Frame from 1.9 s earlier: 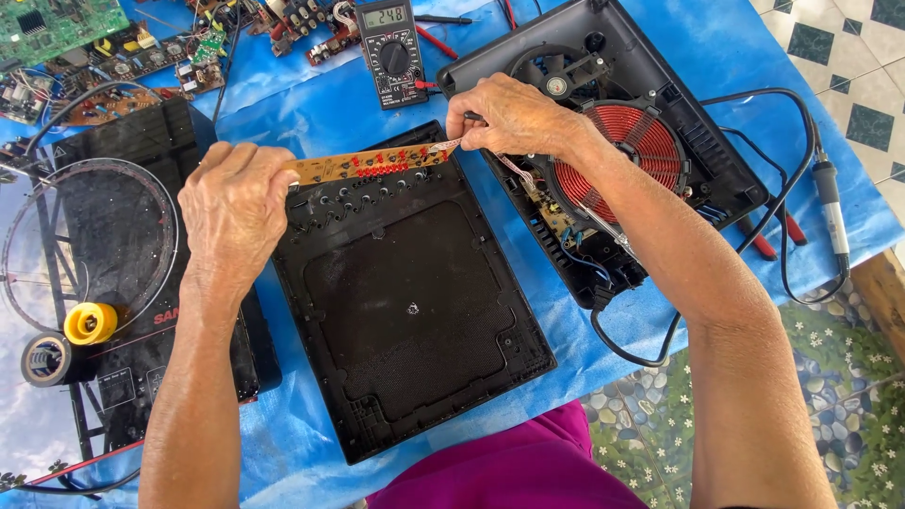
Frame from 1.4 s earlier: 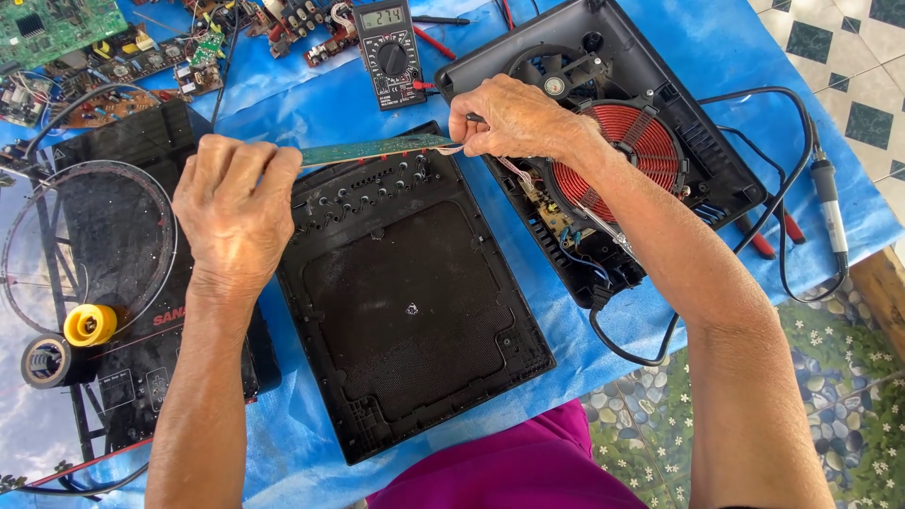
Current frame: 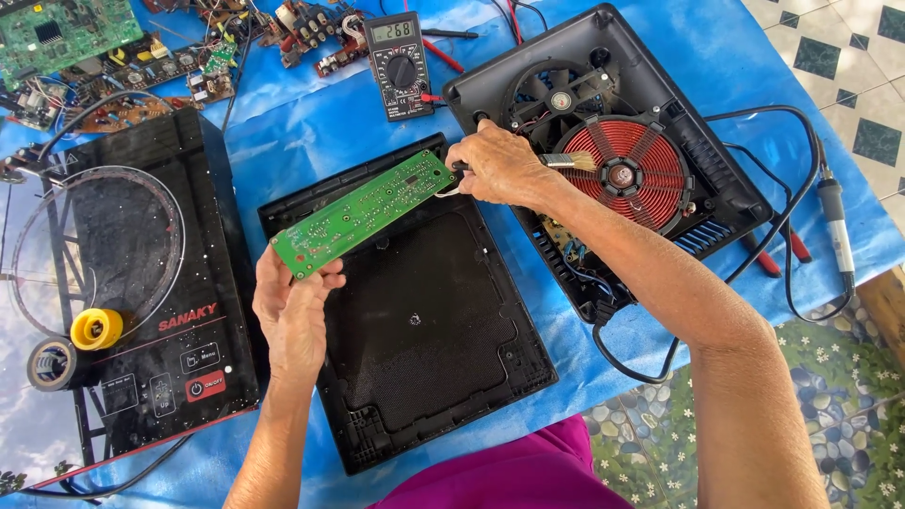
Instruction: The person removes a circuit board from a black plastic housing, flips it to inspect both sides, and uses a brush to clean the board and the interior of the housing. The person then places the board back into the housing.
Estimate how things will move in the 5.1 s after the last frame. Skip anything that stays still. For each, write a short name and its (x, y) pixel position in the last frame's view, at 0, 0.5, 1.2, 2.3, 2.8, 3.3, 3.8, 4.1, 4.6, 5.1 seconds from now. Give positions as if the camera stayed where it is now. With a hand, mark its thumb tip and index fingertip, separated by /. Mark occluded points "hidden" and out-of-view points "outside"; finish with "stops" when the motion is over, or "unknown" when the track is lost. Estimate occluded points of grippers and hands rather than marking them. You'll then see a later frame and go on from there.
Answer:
long green circuit board: (362, 213) (366, 221) (366, 220) (362, 216) (372, 229) (384, 235) (386, 239) (382, 237) (355, 209) (349, 200)
small black-handled paintbrush: (552, 161) (550, 161) (539, 149) (599, 154) (599, 153) (598, 152) (593, 149) (591, 157) (586, 162) (509, 148)
left hand: (318, 276)/(289, 231) (319, 281)/(299, 258) (317, 276)/(298, 255) (309, 270)/(290, 259) (340, 296)/(316, 289) (347, 302)/(328, 277) (344, 302)/(330, 280) (340, 299)/(324, 279) (278, 247)/(271, 234) (277, 245)/(272, 223)
right hand: (469, 186)/(457, 172) (468, 187)/(455, 174) (457, 188)/(458, 183) (500, 170)/(510, 172) (502, 169)/(510, 171) (500, 168)/(507, 169) (495, 167)/(498, 170) (497, 171)/(503, 176) (486, 170)/(486, 166) (421, 197)/(399, 162)

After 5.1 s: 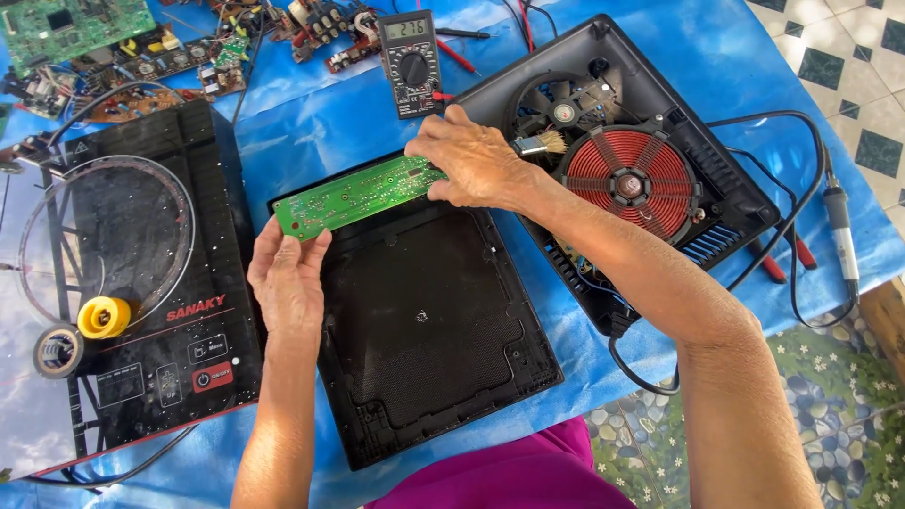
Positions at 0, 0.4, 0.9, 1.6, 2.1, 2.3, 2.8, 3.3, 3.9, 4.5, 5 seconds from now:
small black-handled paintbrush: (523, 147) (477, 141) (482, 143) (525, 128) (647, 158) (646, 166) (604, 154) (595, 158) (583, 154) (616, 157) (644, 298)
black cooker base with copper coil and fan: (612, 171) (612, 171) (612, 171) (612, 171) (612, 171) (612, 171) (612, 171) (612, 171) (595, 167) (592, 172) (589, 172)
left hand: (289, 237)/(284, 216) (292, 239)/(287, 215) (311, 246)/(290, 225) (385, 242)/(375, 206) (412, 242)/(408, 202) (420, 236)/(417, 198) (420, 241)/(419, 200) (418, 235)/(419, 199) (414, 230)/(417, 204) stops
right hand: (434, 194)/(413, 159) (404, 214)/(388, 169) (401, 211)/(392, 170) (415, 157)/(417, 141) (539, 175)/(542, 176) (538, 186)/(538, 186) (507, 177)/(517, 184) (504, 170)/(516, 177) (490, 170)/(497, 176) (506, 175)/(511, 169) (543, 289)/(531, 245)

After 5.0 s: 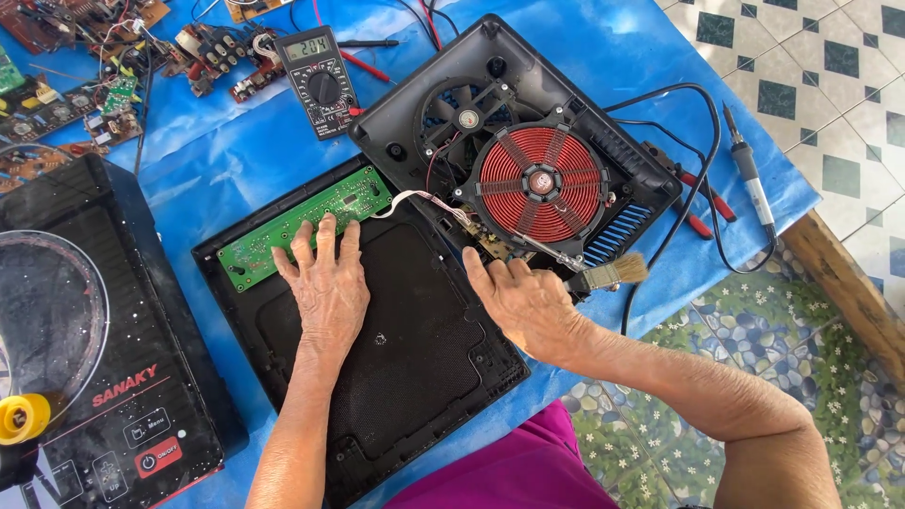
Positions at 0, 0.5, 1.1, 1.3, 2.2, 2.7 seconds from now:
small black-handled paintbrush: (588, 281) (564, 284) (614, 275) (725, 313) (748, 227) (671, 68)
right hand: (493, 290)/(473, 249) (485, 290)/(454, 246) (506, 282)/(490, 260) (691, 300)/(664, 262) (815, 275)/(771, 264) (688, 83)/(690, 66)

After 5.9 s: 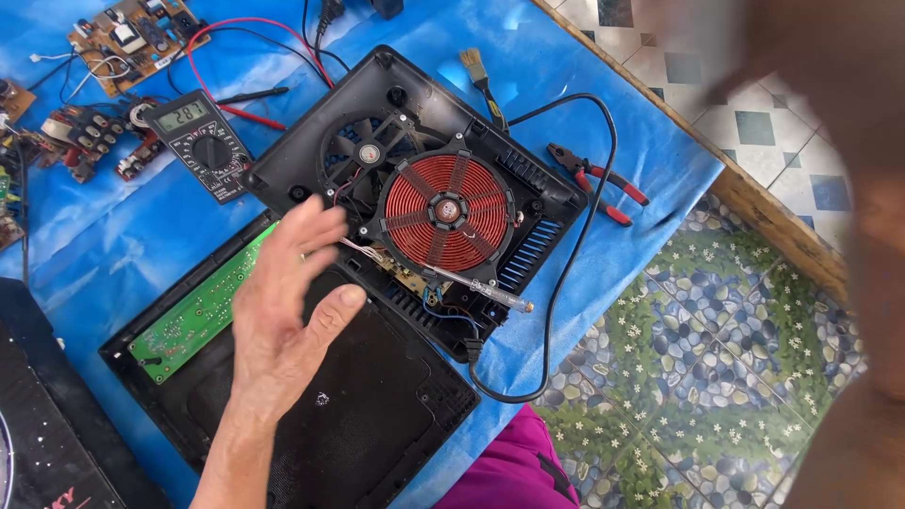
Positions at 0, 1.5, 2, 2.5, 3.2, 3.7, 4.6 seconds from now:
grey and white soldering iron: hidden hidden (98, 402) (138, 396) (140, 389) (147, 375) (146, 372)
clear tester screwdriver: (484, 288) (484, 288) (484, 288) (484, 288) (474, 287) (544, 254) (540, 258)

